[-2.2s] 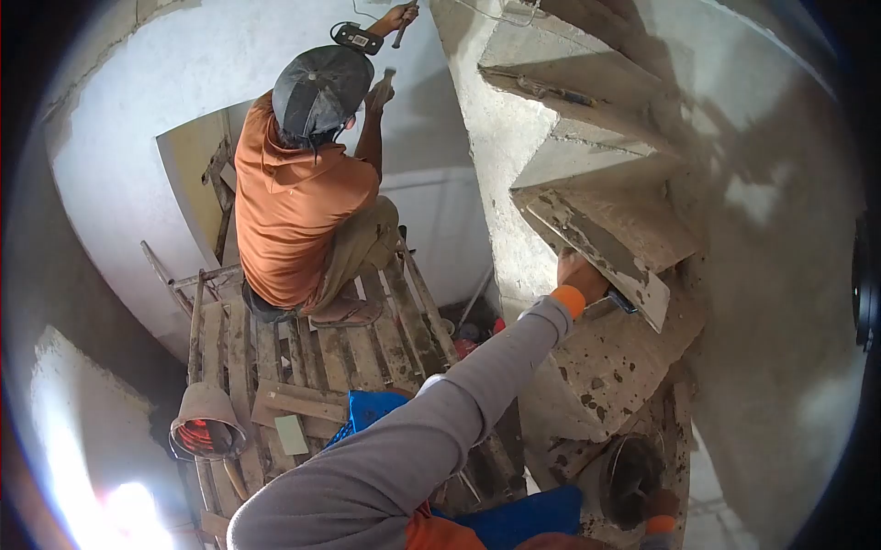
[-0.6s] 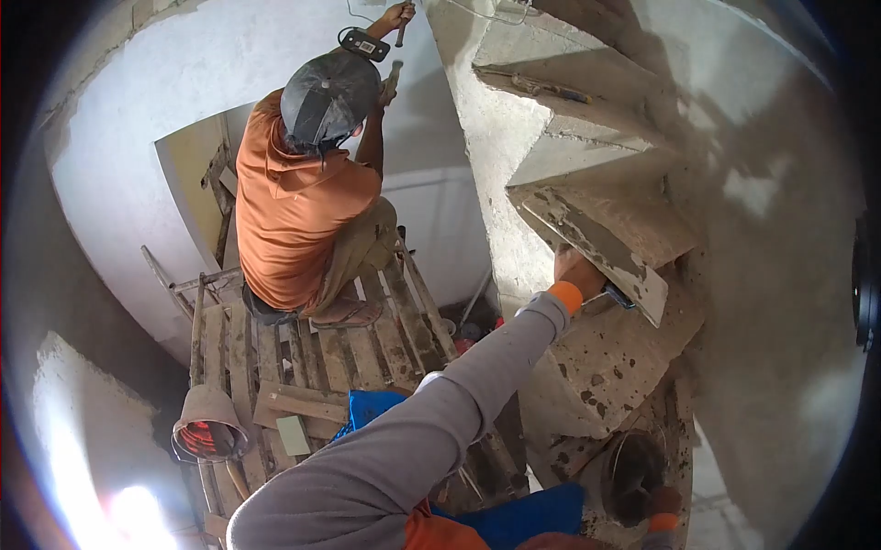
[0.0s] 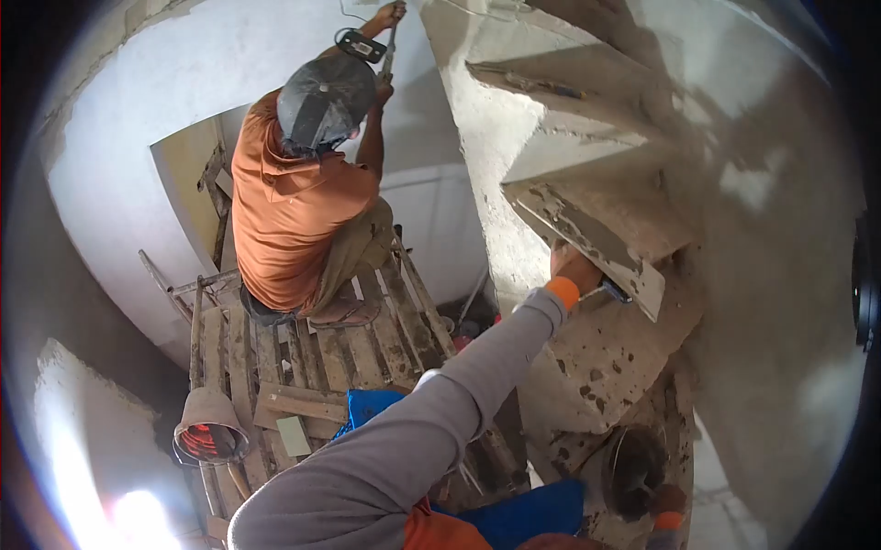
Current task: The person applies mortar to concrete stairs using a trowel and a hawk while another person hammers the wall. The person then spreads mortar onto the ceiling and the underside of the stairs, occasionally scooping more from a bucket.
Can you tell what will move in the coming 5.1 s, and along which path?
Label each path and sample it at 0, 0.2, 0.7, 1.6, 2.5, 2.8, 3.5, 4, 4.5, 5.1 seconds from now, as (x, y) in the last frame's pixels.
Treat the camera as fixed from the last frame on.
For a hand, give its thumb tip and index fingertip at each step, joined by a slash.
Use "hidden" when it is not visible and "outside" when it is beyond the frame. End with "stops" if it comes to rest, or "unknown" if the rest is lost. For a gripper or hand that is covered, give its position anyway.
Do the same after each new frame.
pointed trowel with wooden handle: (646, 488) (642, 493) (648, 484) (635, 481) (672, 473) (702, 435) outside outside outside outside
left hand: (605, 256)/(601, 230) (594, 265)/(588, 244) (577, 248)/(573, 234) (584, 246)/(579, 235) (576, 263)/(571, 251) (607, 259)/(604, 233) stops
right hand: (654, 494)/(660, 496) (651, 498)/(656, 501) (663, 504)/(668, 500) (638, 503)/(648, 495) (655, 508)/(665, 498) (696, 471)/(711, 459) (664, 27)/(669, 30) (705, 26)/(711, 28) outside outside

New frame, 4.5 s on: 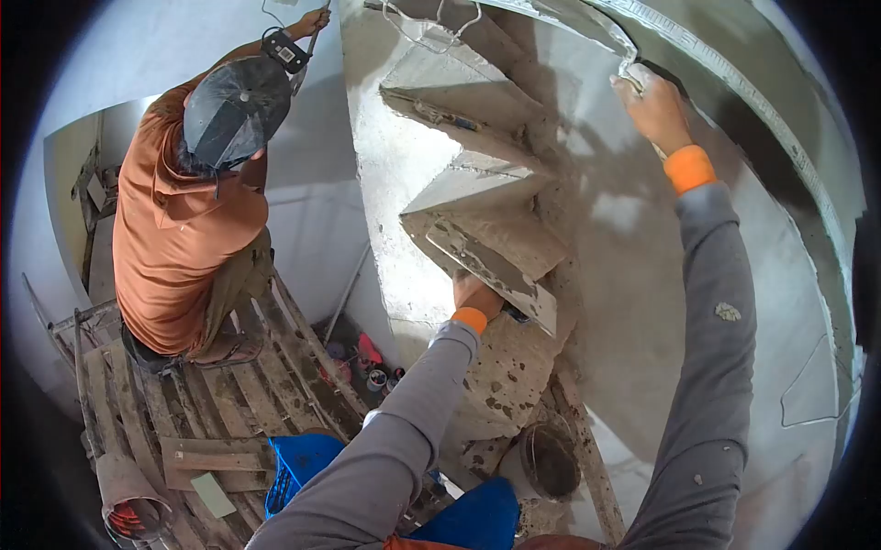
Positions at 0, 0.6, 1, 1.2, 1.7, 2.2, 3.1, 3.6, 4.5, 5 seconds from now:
pointed trowel with wooden handle: (624, 47) (602, 36) (653, 65) (626, 59) (650, 79) (610, 39) (605, 72) (627, 79) (622, 68) (618, 52)
right hand: (619, 78)/(627, 74) (597, 70)/(608, 72) (640, 98)/(644, 95) (624, 94)/(631, 88) (647, 124)/(651, 124) (605, 71)/(618, 72) (608, 98)/(617, 102) (628, 112)/(639, 113) (618, 105)/(635, 105) (613, 91)/(625, 84)

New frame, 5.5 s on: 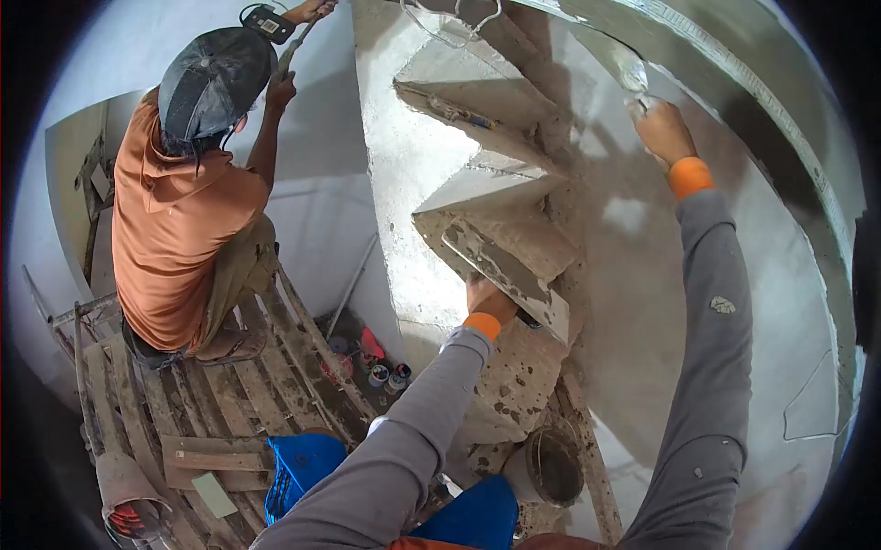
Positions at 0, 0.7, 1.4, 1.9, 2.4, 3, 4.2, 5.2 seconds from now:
rectangular mortar hawk with blue handle: (507, 278) (507, 278) (507, 278) (503, 277) (496, 274) (484, 263) (497, 272) (499, 276)
pointed trowel with wooden handle: (629, 71) (664, 57) (753, 258) (612, 438) (587, 467) (569, 459) (575, 485) (575, 485)
flat float with wooden block handle: (487, 458) (487, 458) (487, 458) (487, 458) (487, 458) (487, 458) (485, 460) (531, 487)
left hand: (519, 286)/(515, 267) (519, 290)/(516, 270) (519, 289)/(513, 269) (516, 294)/(514, 273) (496, 293)/(499, 269) (481, 275)/(479, 262) (501, 290)/(498, 272) (503, 289)/(498, 274)
right hand: (628, 101)/(639, 106) (657, 94)/(668, 92) (735, 294)/(744, 285) (619, 475)/(627, 469) (599, 476)/(600, 476) (575, 476)/(577, 474) (488, 463)/(487, 464) (526, 505)/(534, 501)

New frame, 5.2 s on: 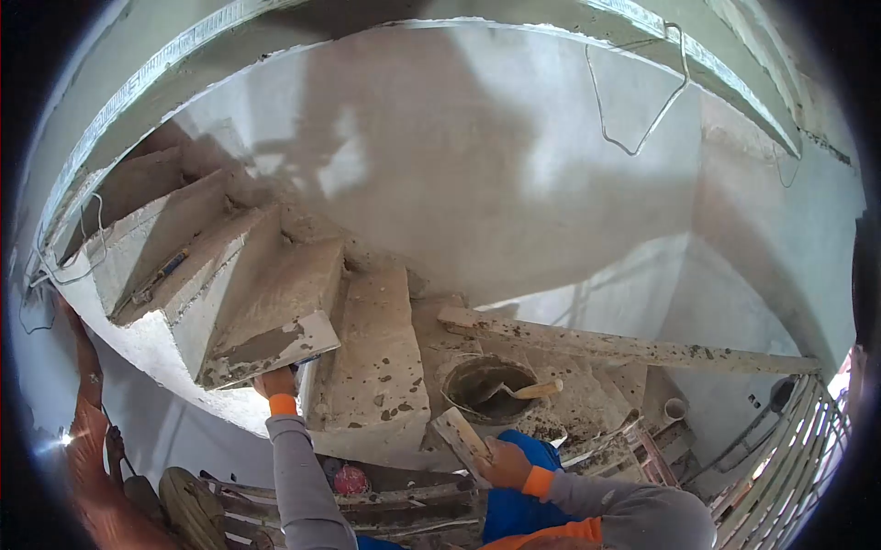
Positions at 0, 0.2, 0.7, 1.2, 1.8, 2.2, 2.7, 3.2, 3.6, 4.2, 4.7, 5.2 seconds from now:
flat float with wooden block handle: (465, 443) (470, 399) (637, 67) (640, 48) (643, 47) (644, 47) (625, 35) (597, 25) (583, 19) (596, 28) (543, 11) (478, 3)
right hand: (475, 460)/(483, 446) (488, 427)/(488, 409) (628, 81)/(636, 78) (628, 59)/(634, 56) (627, 61)/(630, 62) (631, 62)/(637, 64) (618, 48)/(626, 45) (586, 40)/(597, 39) (576, 32)/(589, 35) (585, 41)/(599, 44) (532, 30)/(553, 27) (473, 25)/(500, 17)

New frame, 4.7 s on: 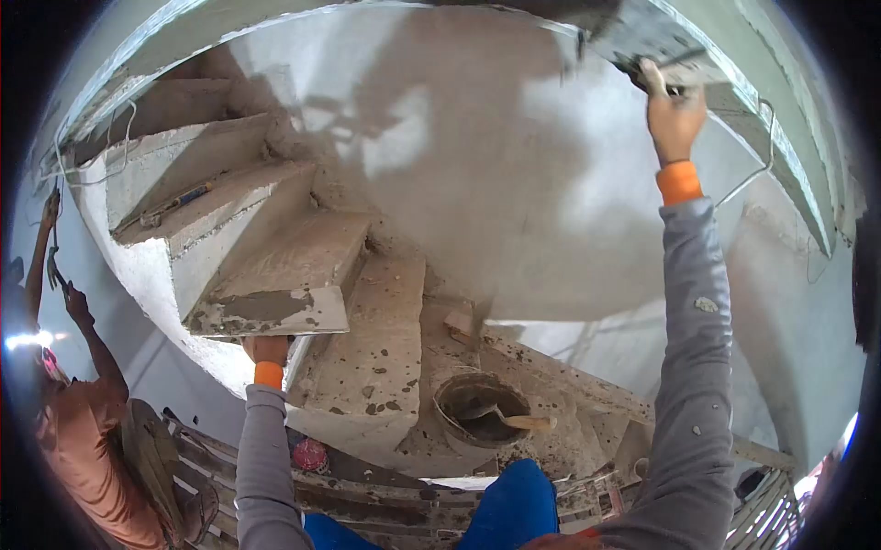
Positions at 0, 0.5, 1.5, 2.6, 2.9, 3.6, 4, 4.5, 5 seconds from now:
flat float with wooden block handle: (657, 48) (601, 17) outside outside outside (275, 1) (255, 12) (178, 56) (162, 79)
right hand: (643, 63)/(661, 67) (591, 37)/(618, 40) outside outside (403, 2)/outside (285, 15)/outside (258, 27)/(277, 4) (180, 57)/(184, 42) (161, 71)/(161, 60)

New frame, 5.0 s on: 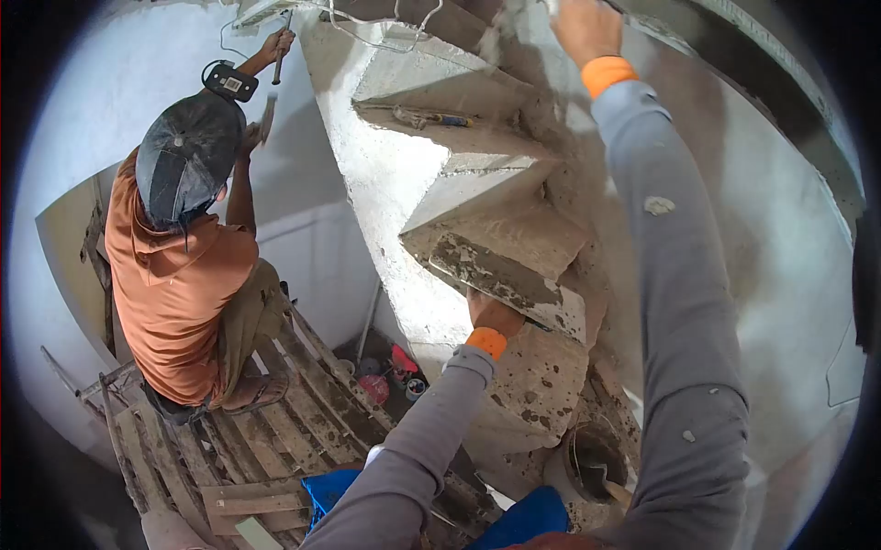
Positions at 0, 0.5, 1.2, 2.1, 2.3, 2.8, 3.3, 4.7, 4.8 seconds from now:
flat float with wooden block handle: (556, 5) (662, 89) (608, 19) (811, 189) hidden (781, 99) (622, 17) hidden hidden
right hand: outside (681, 126)/(689, 114) (602, 15)/(611, 4) (805, 217)/(818, 216) unknown

